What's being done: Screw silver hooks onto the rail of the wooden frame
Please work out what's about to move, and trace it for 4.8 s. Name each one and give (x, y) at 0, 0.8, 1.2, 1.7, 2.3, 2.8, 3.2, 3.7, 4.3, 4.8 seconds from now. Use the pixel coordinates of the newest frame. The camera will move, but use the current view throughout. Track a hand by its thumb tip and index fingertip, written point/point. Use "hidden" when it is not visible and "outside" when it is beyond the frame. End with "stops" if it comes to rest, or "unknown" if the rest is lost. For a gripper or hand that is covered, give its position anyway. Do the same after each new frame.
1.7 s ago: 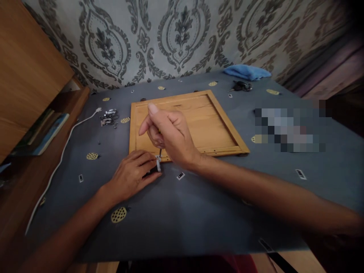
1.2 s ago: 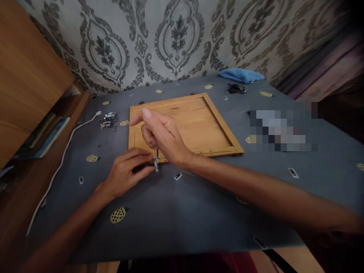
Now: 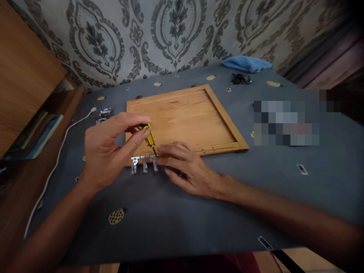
yellow and black screwdriver: (150, 138) (151, 138) (146, 134) (148, 136) (147, 136) (146, 136) (143, 134) (146, 136) (147, 137) (144, 134)
left hand: (148, 129)/(153, 122) (148, 133)/(155, 121) (142, 131)/(147, 110) (146, 130)/(152, 118) (147, 133)/(152, 119) (144, 132)/(149, 118) (139, 131)/(143, 112) (144, 132)/(151, 118) (146, 131)/(149, 120) (140, 130)/(145, 114)

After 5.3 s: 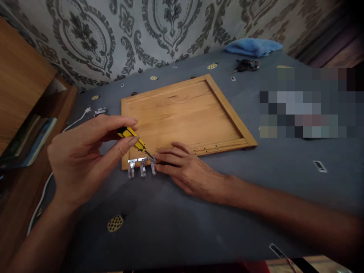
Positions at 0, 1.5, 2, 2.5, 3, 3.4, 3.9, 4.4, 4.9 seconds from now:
yellow and black screwdriver: (136, 142) (135, 141) (135, 144) (133, 144) (129, 141) (125, 139) (132, 146) (138, 177) (142, 199)

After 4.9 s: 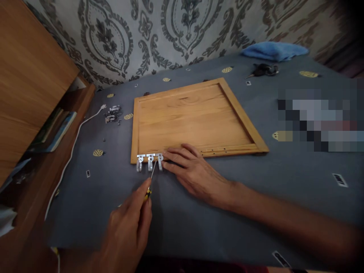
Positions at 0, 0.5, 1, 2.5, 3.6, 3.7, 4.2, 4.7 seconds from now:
yellow and black screwdriver: (148, 191) (154, 186) (144, 190) (142, 129) (147, 136) (147, 135) (149, 135) (159, 143)
left hand: (144, 202)/(152, 180) (150, 195)/(156, 174) (141, 197)/(146, 176) (149, 131)/(143, 123) (152, 137)/(153, 132) (155, 136)/(154, 133) (159, 137)/(162, 129) (169, 108)/(170, 120)

